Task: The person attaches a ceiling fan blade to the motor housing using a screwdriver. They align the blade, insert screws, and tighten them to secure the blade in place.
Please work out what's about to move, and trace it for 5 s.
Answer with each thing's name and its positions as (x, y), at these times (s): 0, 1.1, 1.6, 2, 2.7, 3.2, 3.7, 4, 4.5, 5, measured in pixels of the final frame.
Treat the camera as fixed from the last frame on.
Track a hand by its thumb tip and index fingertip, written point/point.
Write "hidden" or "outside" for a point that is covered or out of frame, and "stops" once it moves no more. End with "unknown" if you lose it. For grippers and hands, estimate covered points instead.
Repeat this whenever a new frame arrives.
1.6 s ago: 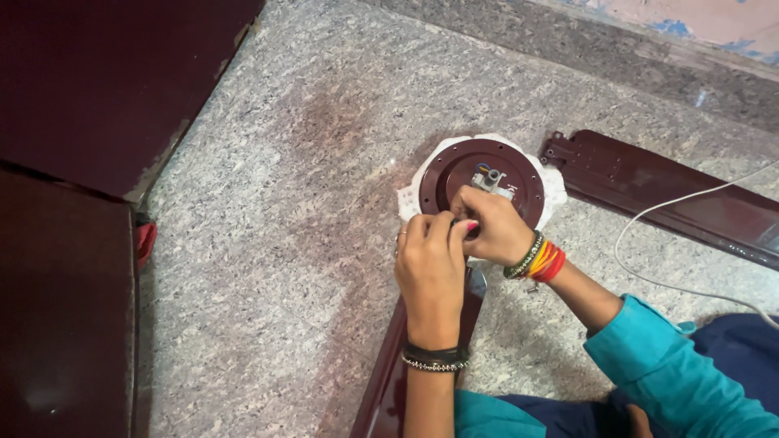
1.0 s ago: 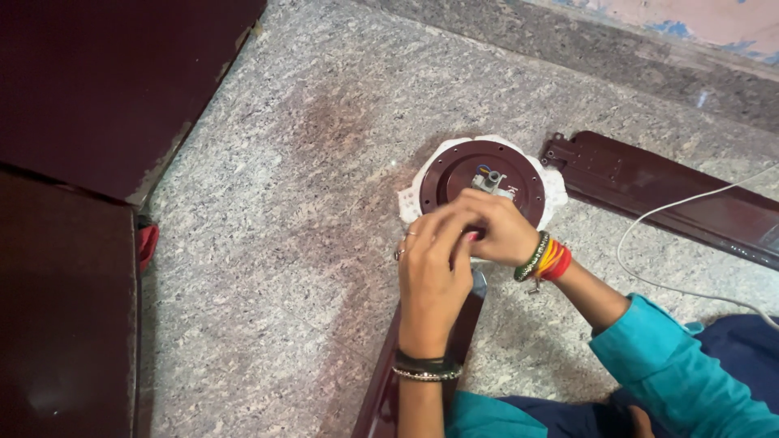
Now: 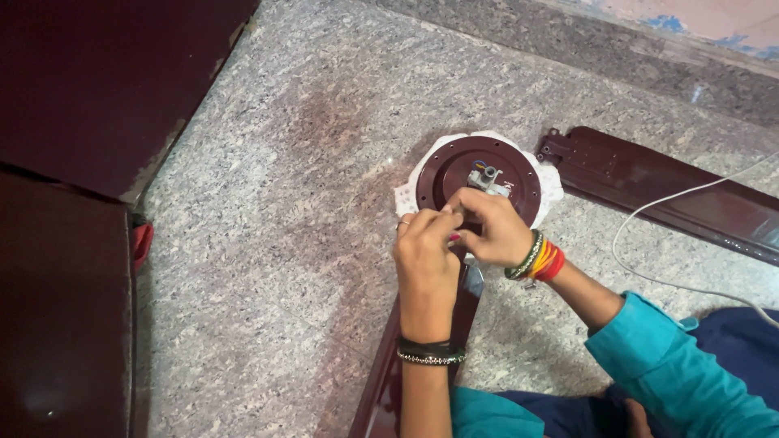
black-handled screwdriver: hidden (456, 227) (469, 225) (466, 225) (474, 231) hidden hidden hidden (457, 235) (473, 218)
left hand: (442, 242)/(457, 216) (432, 241)/(444, 209) (464, 229)/(456, 212) (457, 233)/(458, 209) (458, 325)/(404, 274) (462, 390)/(392, 330) (457, 382)/(393, 331) stops
right hand: (457, 233)/(450, 212) (441, 238)/(432, 215) (464, 233)/(441, 213) (457, 231)/(444, 212) (473, 247)/(476, 223) (474, 230)/(480, 220) (462, 232)/(476, 229) (465, 231)/(483, 211) (473, 223)/(482, 208) (470, 226)/(496, 208)

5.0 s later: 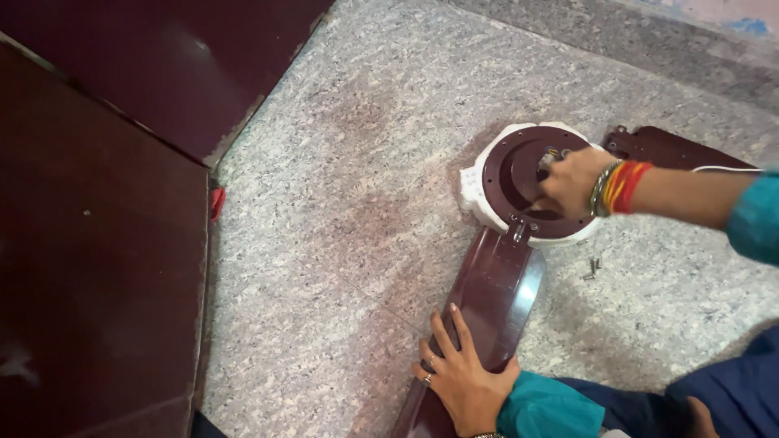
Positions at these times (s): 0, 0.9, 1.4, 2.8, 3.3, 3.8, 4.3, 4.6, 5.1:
black-handled screwdriver: (538, 203) (574, 207) (572, 206) (560, 211) (547, 216) (556, 213) (545, 216) (547, 216) (554, 214)
right hand: (535, 210)/(561, 196) (591, 219)/(569, 195) (587, 216)/(568, 195) (583, 208)/(556, 198) (565, 210)/(586, 213) (576, 205)/(551, 188) (566, 203)/(559, 195) (561, 205)/(567, 200) (579, 207)/(555, 190)

